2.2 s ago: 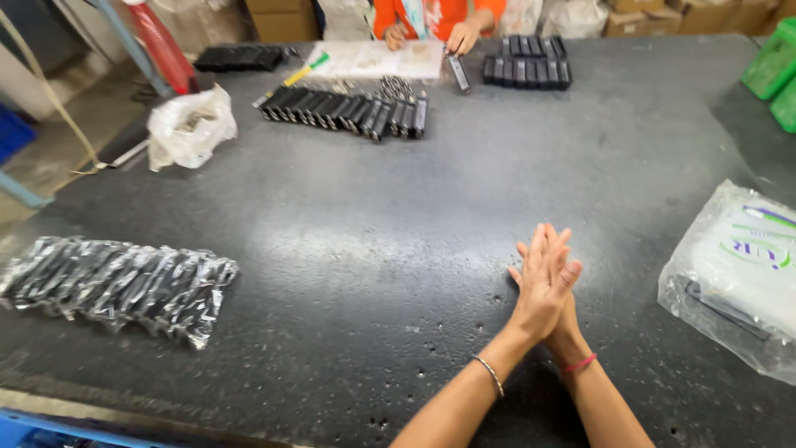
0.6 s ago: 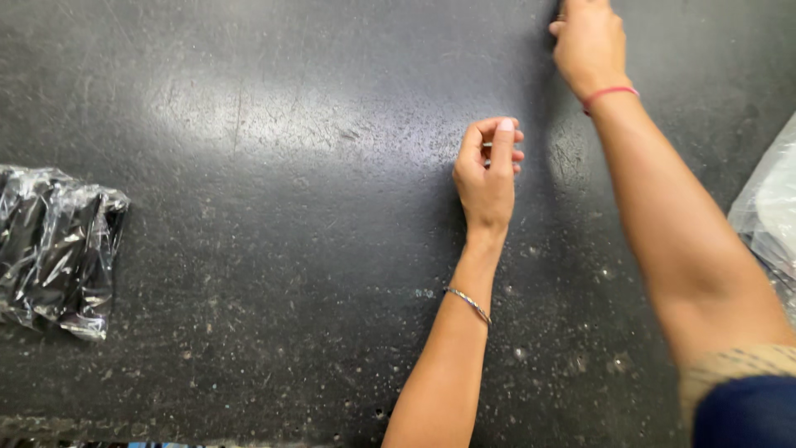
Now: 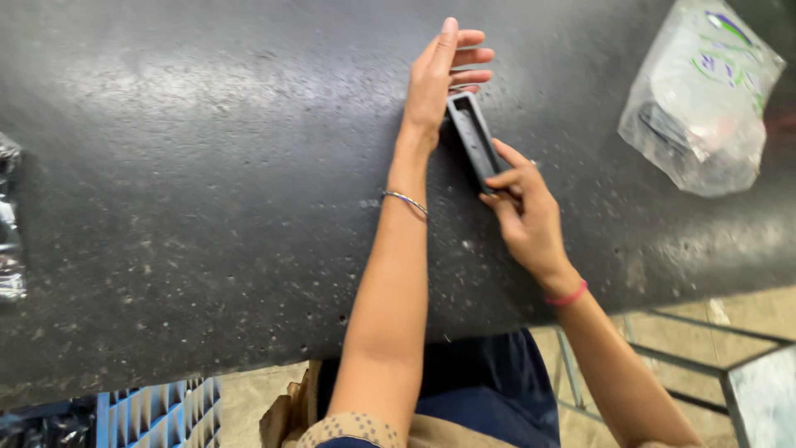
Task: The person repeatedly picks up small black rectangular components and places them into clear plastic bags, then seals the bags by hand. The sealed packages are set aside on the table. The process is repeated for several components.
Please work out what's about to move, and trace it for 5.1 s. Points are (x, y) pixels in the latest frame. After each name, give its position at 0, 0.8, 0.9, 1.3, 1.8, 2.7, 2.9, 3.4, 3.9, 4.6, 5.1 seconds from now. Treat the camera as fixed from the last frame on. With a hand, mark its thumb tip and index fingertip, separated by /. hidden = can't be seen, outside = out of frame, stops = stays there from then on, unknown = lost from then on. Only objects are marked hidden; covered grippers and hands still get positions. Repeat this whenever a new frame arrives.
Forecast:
small clear plastic bag: hidden hidden hidden hidden hidden hidden (680, 160) (594, 148) (561, 63) (464, 47) (477, 37)
left hand: (447, 23)/(478, 36) (478, 48)/(481, 60) (480, 40)/(484, 54) (483, 33)/(485, 48) (486, 34)/(486, 51) (472, 39)/(477, 45) (450, 40)/(452, 43) (501, 57)/(494, 49) (516, 43)/(477, 8) (447, 32)/outside (408, 37)/(362, 15)
right hand: (492, 192)/(494, 179) (714, 115)/(743, 77) (693, 114)/(719, 88) (682, 101)/(695, 96) (676, 102)/(688, 98) (695, 136)/(707, 145) (650, 155)/(662, 153) (626, 105)/(624, 105) (591, 49)/(590, 24) (600, 43)/(523, 50) (525, 80)/(522, 76)

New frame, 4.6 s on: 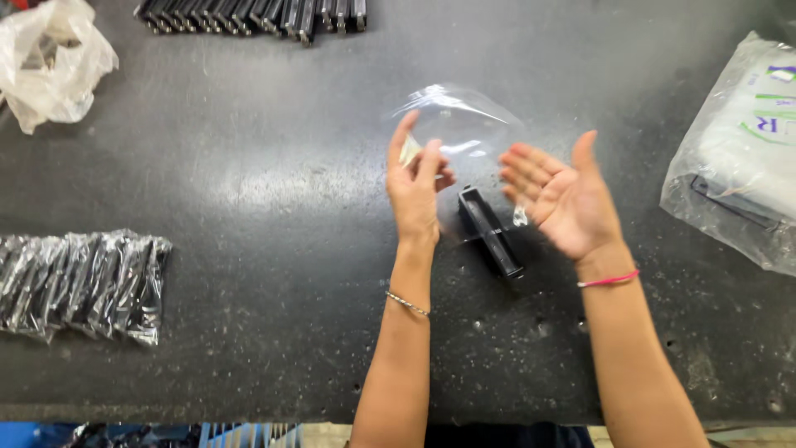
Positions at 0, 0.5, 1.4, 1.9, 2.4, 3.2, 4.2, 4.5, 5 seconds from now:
small clear plastic bag: (458, 156) (477, 143) (485, 260) (492, 262) (497, 260) (490, 260) (504, 259) (492, 269) (478, 254)
left hand: (438, 148)/(417, 119) (412, 153)/(384, 138) (480, 179)/(480, 175) (492, 166)/(489, 170) (495, 164)/(490, 175) (496, 165)/(491, 177) (489, 163)/(483, 181) (479, 161)/(482, 172) (460, 161)/(456, 169)
right hand: (584, 140)/(517, 150) (529, 171)/(529, 167) (499, 189)/(500, 183) (510, 177)/(513, 178) (515, 169)/(516, 180) (511, 172)/(515, 187) (520, 170)/(506, 173) (525, 174)/(513, 187) (553, 161)/(538, 190)

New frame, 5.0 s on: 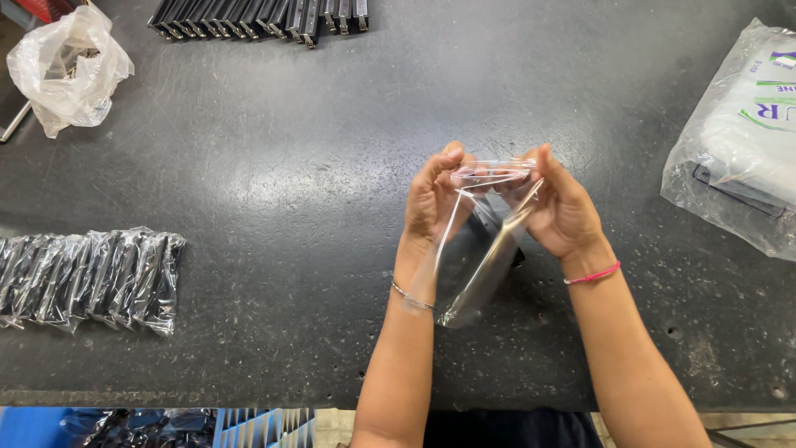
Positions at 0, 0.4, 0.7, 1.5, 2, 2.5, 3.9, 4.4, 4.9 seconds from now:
small clear plastic bag: (476, 243) (470, 246) (448, 278) (681, 153) (571, 149) (541, 135) (574, 119) (597, 147) (577, 151)
left hand: (457, 152)/(454, 160) (455, 162)/(468, 137) (448, 164)/(457, 129) (599, 236)/(601, 202) (496, 153)/(498, 152) (481, 148)/(477, 153) (559, 195)/(558, 184) (592, 244)/(597, 236) (579, 239)/(585, 232)
right hand: (548, 150)/(534, 179) (551, 149)/(538, 181) (481, 243)/(457, 249) (712, 125)/(722, 75) (548, 148)/(546, 125) (499, 177)/(531, 114) (547, 159)/(542, 139) (561, 151)/(580, 141) (522, 160)/(563, 119)

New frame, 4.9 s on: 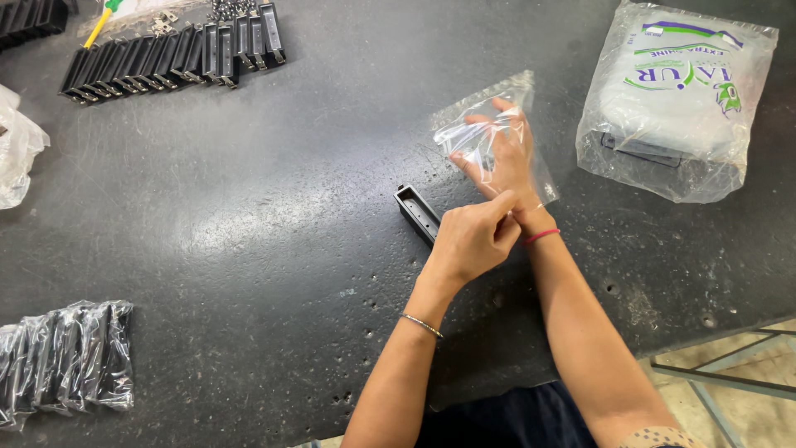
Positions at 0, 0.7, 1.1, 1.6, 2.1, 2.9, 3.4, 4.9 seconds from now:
black rectangular component: (423, 219) (423, 219) (423, 219) (423, 219) (423, 219) (408, 224) (425, 209) (404, 175)
small clear plastic bag: (495, 139) (445, 176) (386, 183) (371, 173) (373, 169) (334, 177) (355, 184) (370, 173)
left hand: (513, 220)/(516, 212) (394, 158)/(378, 154) (344, 183)/(334, 184) (445, 191)/(408, 132) (427, 197)/(409, 150) (358, 180)/(357, 163) (388, 172)/(387, 162) (427, 171)/(425, 164)
right hand: (452, 156)/(479, 113) (407, 222)/(412, 144) (415, 232)/(413, 150) (417, 220)/(411, 157) (420, 208)/(417, 156) (421, 241)/(429, 185) (448, 197)/(439, 195) (446, 176)/(431, 175)

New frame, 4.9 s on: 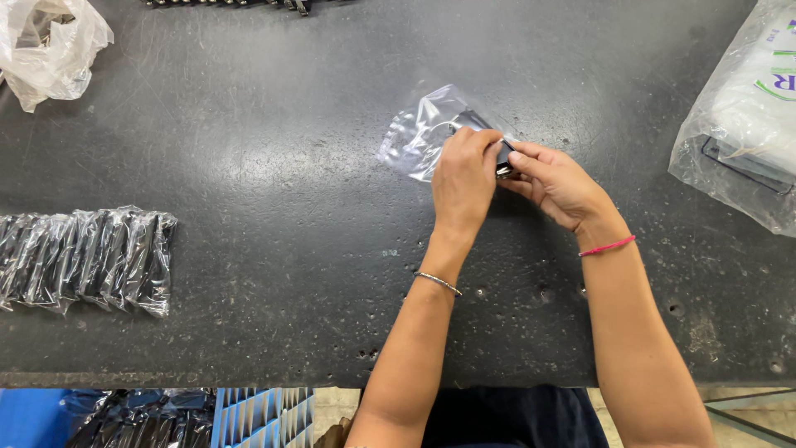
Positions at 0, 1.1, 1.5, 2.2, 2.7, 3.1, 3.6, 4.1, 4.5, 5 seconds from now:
black rectangular component: (488, 142) (482, 128) (476, 125) (469, 148) (478, 159) (490, 167) (497, 182) (494, 211) (493, 220) (495, 220)
small clear plastic bag: (435, 134) (464, 127) (463, 132) (468, 149) (479, 165) (498, 169) (511, 180) (501, 200) (493, 211) (498, 210)
left hand: (498, 143)/(497, 136) (487, 179)/(477, 163) (494, 194)/(483, 180) (521, 200)/(524, 185) (561, 206)/(548, 195) (531, 149)/(528, 142) (495, 156)/(495, 132) (494, 178)/(478, 169) (484, 146)/(447, 134) (509, 185)/(470, 169)
right hand: (514, 153)/(496, 150) (500, 156)/(503, 150) (496, 159)/(499, 149) (517, 191)/(505, 182) (546, 184)/(534, 185) (592, 142)/(578, 139) (545, 189)/(528, 190) (586, 142)/(576, 140) (573, 145)/(570, 148) (544, 171)/(542, 180)

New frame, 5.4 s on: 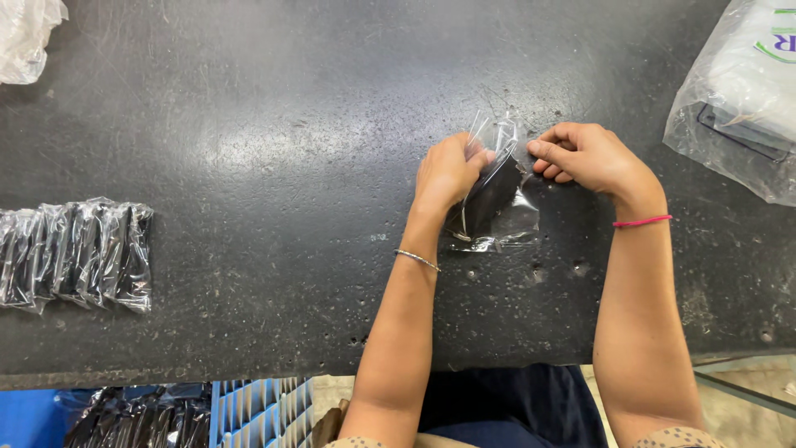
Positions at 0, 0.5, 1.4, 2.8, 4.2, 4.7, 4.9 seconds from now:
black rectangular component: (488, 198) (489, 173) (509, 126) (491, 154) (494, 154) (497, 160) (497, 167)
small clear plastic bag: (493, 187) (487, 159) (515, 103) (489, 141) (499, 147) (501, 153) (500, 159)
left hand: (492, 154)/(477, 154) (469, 123)/(465, 127) (468, 111)/(446, 72) (486, 130)/(477, 124) (492, 109)/(490, 93) (507, 122)/(484, 80) (509, 129)/(466, 72)
right hand: (534, 146)/(534, 153) (511, 148)/(503, 139) (545, 102)/(533, 97) (517, 128)/(505, 119) (518, 130)/(504, 115) (520, 135)/(506, 121) (522, 141)/(512, 130)

